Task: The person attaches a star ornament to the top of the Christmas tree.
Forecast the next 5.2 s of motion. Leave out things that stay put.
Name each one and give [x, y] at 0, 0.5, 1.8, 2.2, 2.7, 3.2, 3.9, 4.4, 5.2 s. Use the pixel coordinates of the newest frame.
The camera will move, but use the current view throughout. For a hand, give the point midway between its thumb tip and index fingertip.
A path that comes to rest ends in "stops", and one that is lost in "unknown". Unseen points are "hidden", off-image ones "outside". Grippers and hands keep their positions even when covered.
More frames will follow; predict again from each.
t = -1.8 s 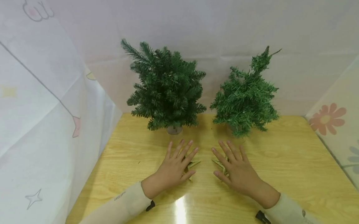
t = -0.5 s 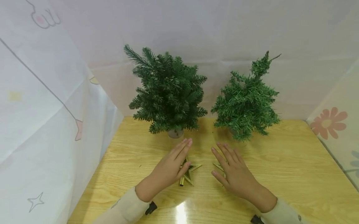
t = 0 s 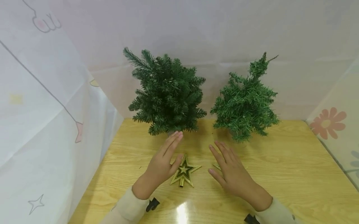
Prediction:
left hand: [177, 145] [160, 135] [146, 122] [148, 122] [152, 122] [157, 123] stops

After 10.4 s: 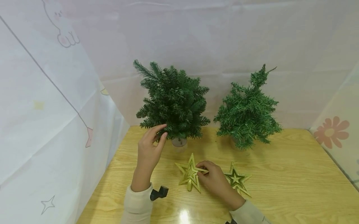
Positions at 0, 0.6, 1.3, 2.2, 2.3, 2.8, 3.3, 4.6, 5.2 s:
gold star tree topper: [191, 172] [191, 172] [194, 165] [198, 161] [198, 161] [198, 161] [199, 160] [201, 160] [203, 159]
right hand: [191, 170] [192, 171] [196, 165] [200, 161] [201, 161] [201, 161] [203, 162] [205, 163] [208, 163]

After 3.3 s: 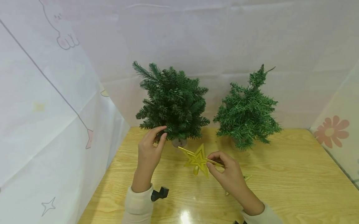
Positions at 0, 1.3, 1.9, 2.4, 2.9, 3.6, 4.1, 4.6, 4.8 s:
gold star tree topper: [199, 161] [200, 160] [203, 160] [205, 157] [207, 157] stops
right hand: [203, 162] [205, 163] [208, 163] [211, 161] [214, 161] [217, 162] stops

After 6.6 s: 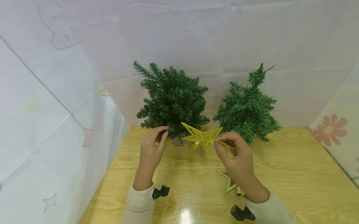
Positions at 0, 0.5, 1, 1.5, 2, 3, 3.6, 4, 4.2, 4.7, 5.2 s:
gold star tree topper: [203, 138] [201, 134] [201, 129] [201, 128] [199, 125] [198, 121] [197, 119] [197, 115] [198, 113] [199, 110] [198, 105]
right hand: [213, 143] [210, 137] [209, 132] [210, 131] [208, 128] [207, 124] [206, 121] [206, 117] [208, 117] [208, 114] [208, 109]

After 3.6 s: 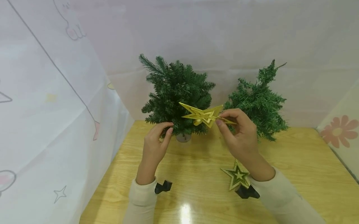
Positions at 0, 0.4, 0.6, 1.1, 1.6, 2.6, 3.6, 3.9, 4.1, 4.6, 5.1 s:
gold star tree topper: [205, 116] [205, 112] [206, 110] [207, 107] [206, 102] [204, 96] [200, 84] [200, 82] [201, 81] [198, 76] [197, 72]
right hand: [214, 119] [214, 115] [216, 114] [217, 112] [216, 106] [215, 99] [211, 89] [211, 86] [211, 85] [209, 79] [206, 75]

